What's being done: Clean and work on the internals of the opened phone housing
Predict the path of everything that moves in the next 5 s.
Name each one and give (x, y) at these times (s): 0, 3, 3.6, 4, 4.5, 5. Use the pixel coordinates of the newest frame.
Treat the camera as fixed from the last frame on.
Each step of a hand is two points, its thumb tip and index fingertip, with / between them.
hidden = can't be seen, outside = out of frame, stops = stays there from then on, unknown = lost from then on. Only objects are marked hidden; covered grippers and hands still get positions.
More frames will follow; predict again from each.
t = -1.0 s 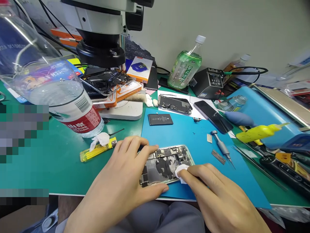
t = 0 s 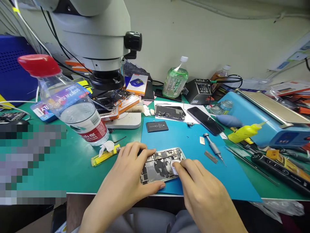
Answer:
white cleaning cloth: (175, 166) hidden (180, 175) (181, 171) (177, 169) (177, 168)
left hand: (158, 177)/(156, 152) (167, 189)/(156, 150) (162, 181)/(157, 151) (159, 179)/(157, 152) stops

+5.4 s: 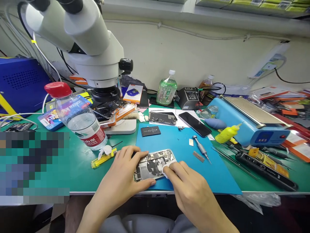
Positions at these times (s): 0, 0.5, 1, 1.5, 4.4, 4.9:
left hand: (149, 175)/(149, 154) (149, 176)/(148, 154) (150, 176)/(148, 153) (150, 176)/(148, 154) (151, 175)/(159, 163) (151, 173)/(155, 153)

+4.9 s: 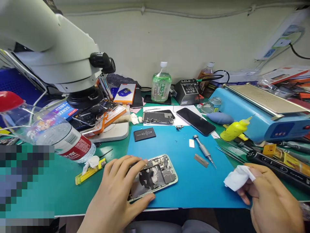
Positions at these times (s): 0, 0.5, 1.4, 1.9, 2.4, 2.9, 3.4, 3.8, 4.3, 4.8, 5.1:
opened phone housing: (151, 177) (154, 168) (152, 174) (153, 172) (152, 171) (153, 172) (151, 173) (152, 172) (144, 160) (141, 164) (142, 165)
white cleaning cloth: hidden (239, 183) (194, 170) (165, 161) (161, 161) (160, 159) (159, 157) (160, 158) (180, 155) (173, 160) (160, 174)
left hand: (144, 185)/(147, 161) (146, 181)/(144, 146) (154, 166)/(147, 154) (148, 161)/(144, 150) (147, 162)/(147, 152) (149, 163)/(146, 151) (147, 163)/(145, 150) (148, 162)/(144, 151) (138, 162)/(131, 146) (136, 163)/(133, 149) (140, 165)/(138, 149)

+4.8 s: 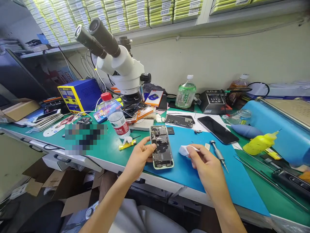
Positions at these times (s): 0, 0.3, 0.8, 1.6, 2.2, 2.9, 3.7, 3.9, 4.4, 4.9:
white cleaning cloth: (186, 151) (174, 158) (171, 156) (168, 157) (169, 153) (194, 154) (192, 153) (191, 153) (169, 169) (163, 170)
right hand: (188, 146)/(185, 149) (173, 155)/(173, 158) (172, 154)/(169, 158) (178, 153)/(172, 160) (174, 151)/(171, 156) (193, 150)/(193, 150) (193, 152)/(193, 144) (193, 153)/(191, 153) (173, 169)/(170, 168) (170, 172)/(161, 168)

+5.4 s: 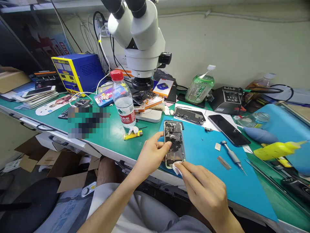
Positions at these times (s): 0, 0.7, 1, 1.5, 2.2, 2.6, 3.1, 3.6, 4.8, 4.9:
opened phone housing: (174, 144) (175, 144) (175, 146) (175, 147) (175, 147) (178, 148) (180, 161) (181, 156) (177, 155) (177, 155)
white cleaning cloth: (177, 168) (174, 169) (181, 171) (188, 171) (185, 163) (214, 165) (233, 172) (227, 167) (227, 168) (228, 169)
left hand: (174, 141)/(173, 135) (176, 143)/(173, 137) (176, 143)/(172, 137) (177, 143)/(172, 137) (178, 142)/(171, 136) (180, 142)/(172, 136) (185, 146)/(186, 145) (182, 154)/(187, 142) (165, 160)/(167, 144) (165, 160)/(167, 144)
right hand: (184, 171)/(175, 167) (182, 171)/(173, 168) (188, 170)/(181, 169) (196, 173)/(190, 170) (188, 161)/(184, 166) (226, 160)/(217, 161) (234, 163)/(226, 162) (227, 164)/(222, 160) (226, 163)/(221, 159) (226, 163)/(220, 161)

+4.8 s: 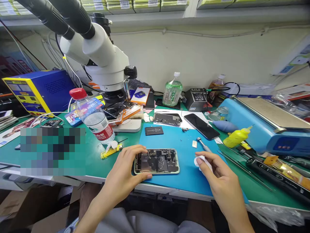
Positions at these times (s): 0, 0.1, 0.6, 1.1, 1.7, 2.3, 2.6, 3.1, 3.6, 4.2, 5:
white cleaning cloth: (201, 162) (201, 164) (195, 160) (194, 161) (189, 167) (170, 163) (170, 164) (171, 169) (172, 167) (210, 173) (207, 173)
left hand: (146, 169)/(146, 152) (146, 169)/(146, 152) (147, 169)/(147, 153) (147, 169)/(150, 160) (149, 169)/(149, 155) (149, 169)/(149, 154) (149, 169)/(149, 153) (148, 169)/(149, 153) (149, 169)/(149, 153) (146, 168)/(147, 147) (147, 169)/(154, 155)
right hand: (198, 158)/(196, 155) (198, 159)/(195, 157) (196, 157)/(195, 150) (196, 157)/(194, 151) (193, 165)/(191, 164) (173, 172)/(166, 166) (175, 170)/(169, 165) (176, 173)/(167, 168) (176, 173)/(168, 170) (212, 160)/(208, 163) (209, 162)/(205, 164)

